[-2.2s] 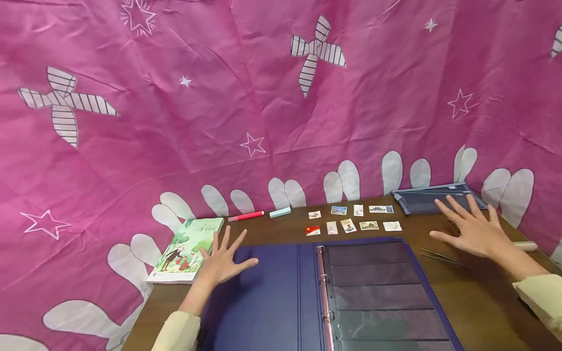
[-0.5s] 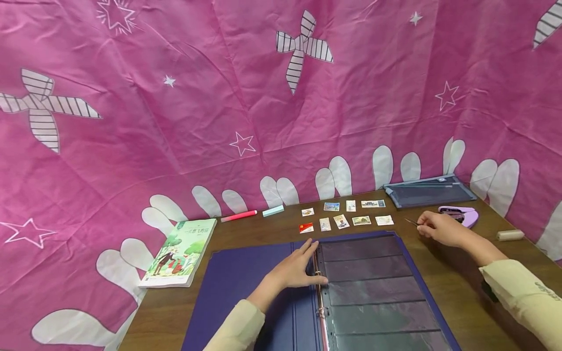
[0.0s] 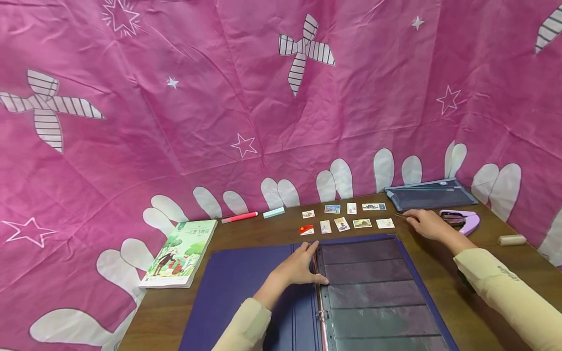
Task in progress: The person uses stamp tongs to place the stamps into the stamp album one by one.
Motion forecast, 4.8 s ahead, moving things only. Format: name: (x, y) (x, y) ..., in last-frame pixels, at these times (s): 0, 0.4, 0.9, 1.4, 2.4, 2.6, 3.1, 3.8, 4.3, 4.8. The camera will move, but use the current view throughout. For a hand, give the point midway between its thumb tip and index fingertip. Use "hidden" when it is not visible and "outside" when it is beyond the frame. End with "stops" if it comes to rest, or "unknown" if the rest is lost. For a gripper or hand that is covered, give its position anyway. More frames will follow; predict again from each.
metal stamp tongs: (401, 216) (399, 221) (396, 222) (397, 222) (363, 225) (357, 228) (354, 229) (350, 233) (351, 239) (350, 239)
white landscape-format stamp: (385, 223) (385, 223) (385, 223) (385, 224) (350, 230) (344, 232) (341, 233) (339, 238) (341, 245) (340, 246)
left hand: (321, 261) (322, 262) (322, 262) (322, 262) (331, 261) (332, 260) (332, 258) (333, 256) (333, 256) (327, 250)
right hand: (403, 219) (399, 224) (396, 223) (398, 223) (364, 224) (358, 228) (354, 229) (351, 233) (351, 239) (351, 241)

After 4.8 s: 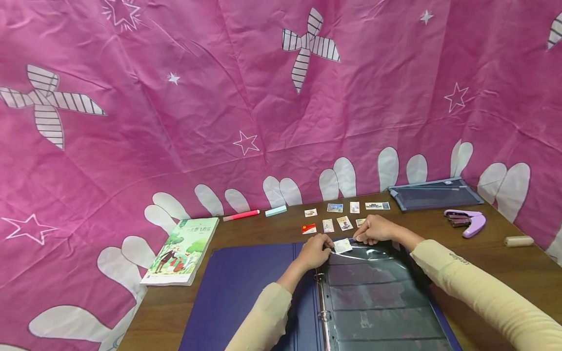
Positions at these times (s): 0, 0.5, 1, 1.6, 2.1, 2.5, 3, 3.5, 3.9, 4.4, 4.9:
metal stamp tongs: (353, 239) (354, 240) (355, 240) (356, 240) (358, 244) (354, 244) (352, 245) (359, 225) (379, 216) (378, 219) (377, 220)
left hand: (329, 249) (332, 248) (333, 249) (333, 249) (334, 249) (333, 248) (333, 248) (338, 250) stops
right hand: (354, 240) (353, 238) (357, 241) (358, 240) (360, 244) (356, 244) (354, 245) (359, 225) (381, 214) (378, 221) (378, 221)

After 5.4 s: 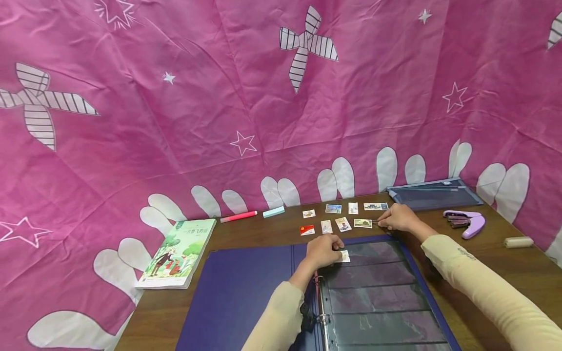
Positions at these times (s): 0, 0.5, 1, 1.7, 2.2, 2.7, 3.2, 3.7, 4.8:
metal stamp tongs: (376, 222) (376, 216) (369, 230) (375, 237) (372, 242) (373, 245) (373, 246) (372, 245) (351, 220)
stamp with olive-green landscape picture: (363, 223) (363, 219) (355, 237) (362, 242) (362, 250) stops
right hand: (377, 223) (377, 218) (371, 231) (377, 237) (374, 242) (376, 244) (376, 243) (374, 243) (349, 219)

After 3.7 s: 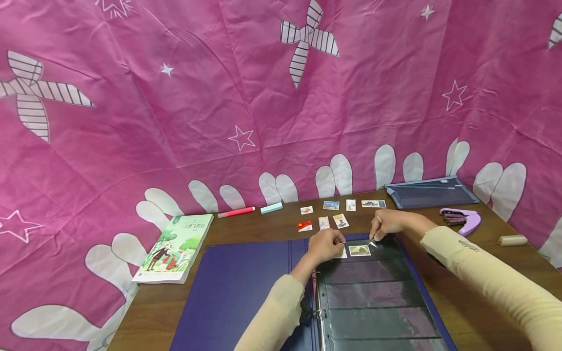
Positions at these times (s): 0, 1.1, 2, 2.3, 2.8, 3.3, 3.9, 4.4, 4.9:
metal stamp tongs: (370, 242) (349, 218) (364, 213) (372, 219) (378, 224) (379, 224) (387, 230) stops
cream portrait stamp with dark figure: (341, 220) (341, 220) (356, 221) (364, 227) (369, 231) (370, 232) (380, 239) (377, 240) (382, 244)
left hand: (341, 245) (342, 247) (343, 247) (351, 245) stops
right hand: (372, 240) (347, 216) (366, 214) (373, 219) (380, 224) (380, 224) (388, 231) stops

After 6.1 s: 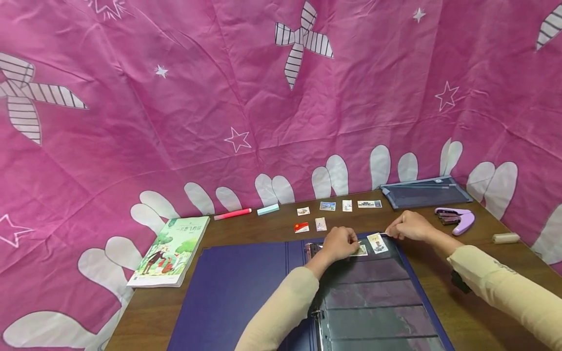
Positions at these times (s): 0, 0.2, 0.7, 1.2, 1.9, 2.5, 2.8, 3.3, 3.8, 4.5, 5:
metal stamp tongs: (384, 234) (384, 234) (385, 235) (386, 236) (363, 216) (388, 235) (388, 236) (385, 237) (387, 236) (383, 237) (379, 223)
left hand: (355, 245) (361, 245) (363, 242) (363, 242) (340, 258) (338, 266) (337, 269) (335, 271) stops
right hand: (386, 233) (386, 235) (387, 237) (388, 236) (366, 217) (390, 235) (389, 236) (387, 237) (389, 237) (386, 236) (379, 224)

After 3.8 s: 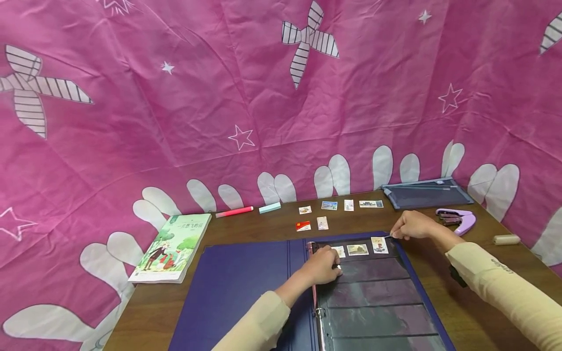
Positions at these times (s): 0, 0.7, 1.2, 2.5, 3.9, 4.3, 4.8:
metal stamp tongs: (389, 236) (385, 237) (381, 223) (330, 220) (345, 229) (346, 248) (345, 256)
pale pink portrait stamp: (322, 223) (322, 223) (322, 223) (322, 224) (334, 237) (337, 260) (336, 268)
right hand: (391, 237) (388, 236) (381, 224) (329, 220) (345, 229) (346, 250) (346, 257)

